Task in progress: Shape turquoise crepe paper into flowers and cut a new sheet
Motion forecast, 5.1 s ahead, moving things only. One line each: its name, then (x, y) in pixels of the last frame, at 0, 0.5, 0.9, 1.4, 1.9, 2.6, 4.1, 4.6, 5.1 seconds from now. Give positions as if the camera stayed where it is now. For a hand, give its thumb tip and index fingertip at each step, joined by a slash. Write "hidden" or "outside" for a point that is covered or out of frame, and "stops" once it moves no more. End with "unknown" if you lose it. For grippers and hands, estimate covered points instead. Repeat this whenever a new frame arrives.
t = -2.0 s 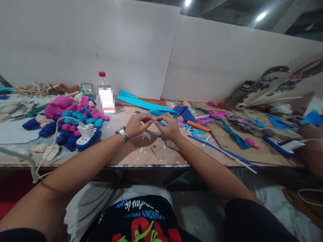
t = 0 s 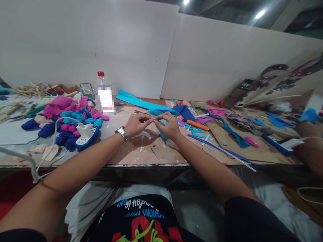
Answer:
small turquoise crepe paper piece: (161, 130) (159, 124) (160, 124) (161, 123) (160, 123) (159, 123) (160, 123) (160, 124) (160, 126)

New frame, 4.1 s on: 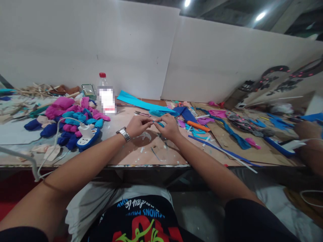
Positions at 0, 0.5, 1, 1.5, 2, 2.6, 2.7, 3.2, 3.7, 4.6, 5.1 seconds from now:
small turquoise crepe paper piece: (160, 124) (160, 125) (160, 126) (159, 131) stops

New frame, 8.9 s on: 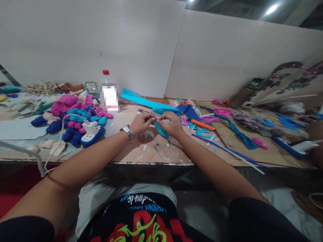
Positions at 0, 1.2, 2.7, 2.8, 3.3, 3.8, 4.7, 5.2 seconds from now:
small turquoise crepe paper piece: (160, 128) (160, 128) (161, 129) (161, 129) (160, 130) (155, 123) (150, 123) (147, 121)
left hand: (156, 119)/(157, 119) (158, 121)/(160, 117) (157, 120)/(157, 120) (157, 120)/(157, 119) (156, 119)/(156, 119) (151, 115)/(152, 116) (149, 117)/(151, 116) (146, 115)/(148, 116)
right hand: (156, 120)/(159, 121) (158, 120)/(158, 118) (157, 120)/(158, 118) (157, 120)/(158, 119) (156, 121)/(157, 119) (152, 116)/(154, 117) (150, 117)/(151, 118) (147, 116)/(148, 117)

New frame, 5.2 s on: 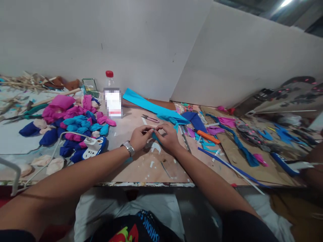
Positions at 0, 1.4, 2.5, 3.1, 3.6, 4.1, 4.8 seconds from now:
left hand: (154, 130)/(155, 129) (155, 136)/(156, 135) stops
right hand: (155, 130)/(156, 131) (155, 137)/(157, 137) (154, 136)/(156, 137) (154, 136)/(154, 135) (155, 136)/(152, 134) (155, 135)/(156, 135) (154, 137)/(153, 136)

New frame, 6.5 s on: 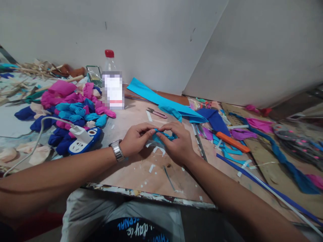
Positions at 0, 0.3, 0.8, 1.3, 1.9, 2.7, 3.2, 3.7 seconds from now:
left hand: (157, 130)/(159, 130) (157, 131)/(161, 131) (157, 134)/(167, 128) (159, 131)/(157, 132) (158, 130)/(157, 131) (156, 129)/(158, 129) (158, 132)/(162, 130) (158, 132)/(157, 129)

